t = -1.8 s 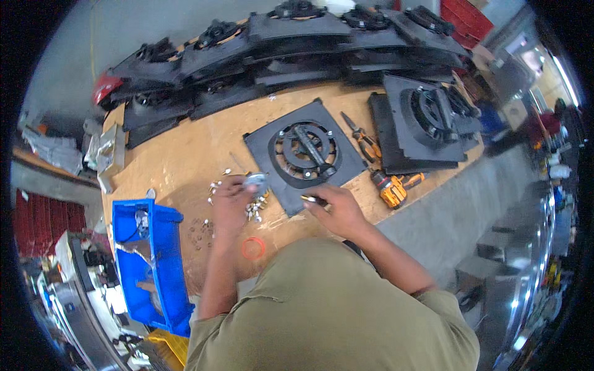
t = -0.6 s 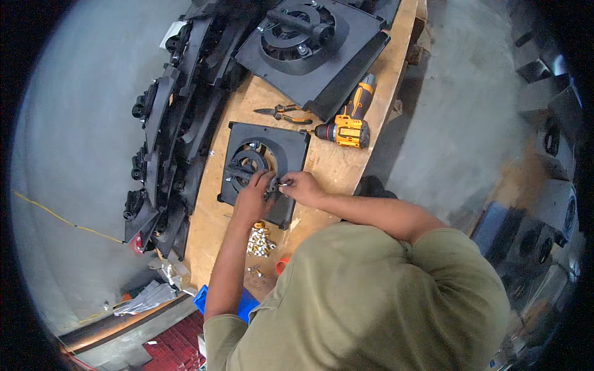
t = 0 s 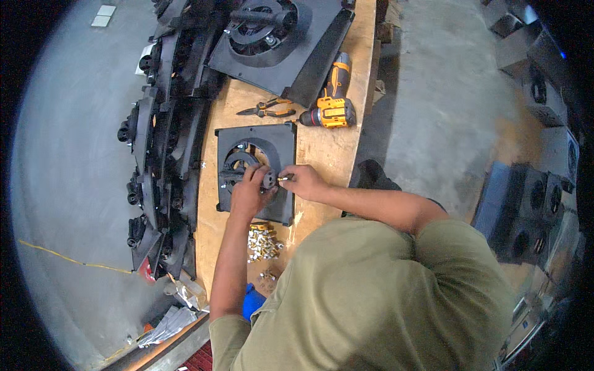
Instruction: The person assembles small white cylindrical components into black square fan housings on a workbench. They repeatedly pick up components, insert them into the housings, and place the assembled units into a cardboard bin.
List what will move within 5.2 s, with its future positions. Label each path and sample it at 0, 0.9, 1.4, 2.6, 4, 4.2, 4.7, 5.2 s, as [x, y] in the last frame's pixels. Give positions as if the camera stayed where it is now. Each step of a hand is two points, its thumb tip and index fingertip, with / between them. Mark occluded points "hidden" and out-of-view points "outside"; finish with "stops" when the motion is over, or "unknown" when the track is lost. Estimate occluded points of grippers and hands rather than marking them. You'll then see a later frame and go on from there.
round metal disc with holes: [269, 180] [297, 198] [299, 207] stops
small white and brass component: [283, 179] [314, 165] [301, 168] [276, 177] stops
left hand: [272, 191]/[266, 168] [304, 202]/[294, 185] [266, 178]/[260, 168] [272, 186]/[263, 167] stops
right hand: [281, 185]/[281, 177] [313, 171]/[312, 166] [300, 176]/[298, 168] [274, 182]/[272, 175] [279, 180]/[282, 174] [276, 178]/[283, 177] stops

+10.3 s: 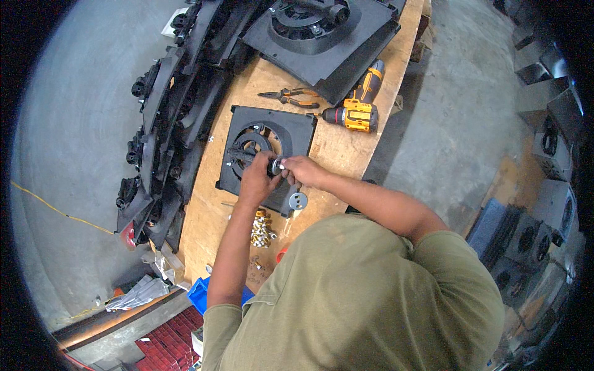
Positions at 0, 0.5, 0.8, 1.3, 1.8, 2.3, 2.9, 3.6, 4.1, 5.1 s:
black square fan housing: [266, 155] [266, 155] [266, 155] [266, 155] [266, 155] [266, 155] [263, 158] [204, 170] [476, 132] [388, 45]
left hand: [280, 176]/[272, 155] [279, 176]/[272, 156] [279, 175]/[272, 155] [279, 175]/[272, 155] [279, 175]/[272, 155] [280, 174]/[272, 156] [259, 356]/[250, 366] [172, 311]/[154, 311] [403, 93]/[404, 72] [413, 72]/[405, 62]
right hand: [281, 165]/[286, 172] [282, 171]/[289, 169] [279, 165]/[286, 172] [279, 165]/[288, 171] [279, 163]/[288, 169] [278, 169]/[283, 178] [257, 165]/[262, 152] [262, 151]/[250, 92] [486, 157]/[499, 140] [363, 34]/[361, 37]

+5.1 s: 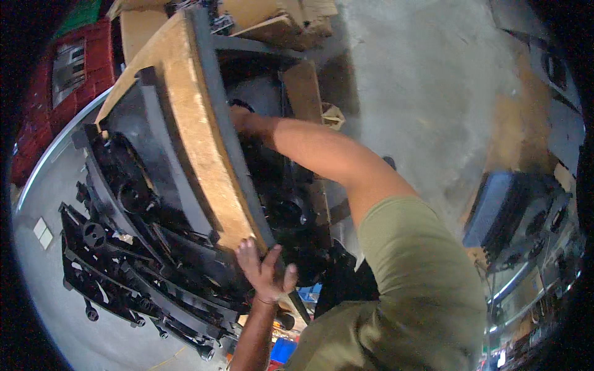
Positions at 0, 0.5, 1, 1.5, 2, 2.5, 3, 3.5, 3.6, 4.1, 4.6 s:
black square fan housing: [186, 264] [186, 264] [186, 264] [186, 264] [186, 264] [173, 293] [237, 296] [243, 301] stops
small white and brass component: hidden hidden hidden hidden hidden [289, 320] [285, 318] [282, 337] [278, 340] [290, 321] [288, 338]
left hand: [291, 265]/[276, 247] [294, 263]/[284, 249] [296, 256]/[288, 247] [310, 230]/[298, 220] [302, 316]/[291, 306] [289, 320]/[286, 319] [286, 319]/[285, 318] [284, 340]/[282, 335] [281, 343]/[277, 337] [296, 328]/[297, 329] [293, 341]/[290, 337]
right hand: [219, 131]/[222, 130] [228, 109]/[232, 104] [239, 130]/[236, 121] [366, 162]/[358, 147] [188, 324]/[167, 305] [168, 325]/[147, 309] [231, 320]/[215, 309] [249, 321]/[236, 315] [268, 333]/[263, 323] [293, 324]/[291, 318] [292, 341]/[288, 336]

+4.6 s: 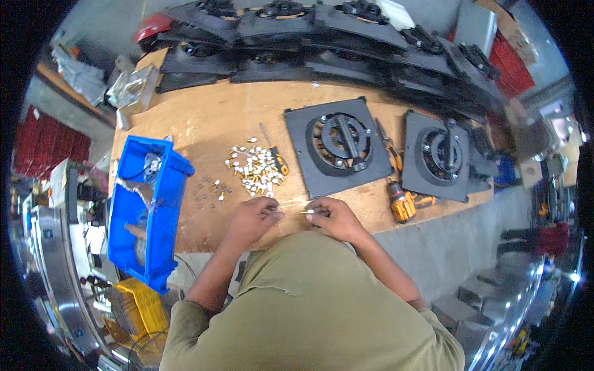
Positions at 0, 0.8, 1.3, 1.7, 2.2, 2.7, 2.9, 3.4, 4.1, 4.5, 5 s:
round metal disc with holes: [322, 217] [322, 219] [332, 201] [353, 170] [351, 167] [347, 163] [346, 163] [348, 163] [347, 163] stops
small white and brass component: [308, 211] [346, 219] [345, 219] [358, 177] [351, 172] stops
left hand: [280, 216]/[272, 207] [328, 220]/[332, 206] [328, 211]/[327, 203] [350, 176]/[347, 173] [345, 173]/[364, 159] [346, 171]/[360, 159] stops
right hand: [309, 219]/[309, 211] [342, 225]/[343, 219] [342, 222]/[344, 216] [355, 178]/[356, 175] [347, 171]/[350, 168] stops

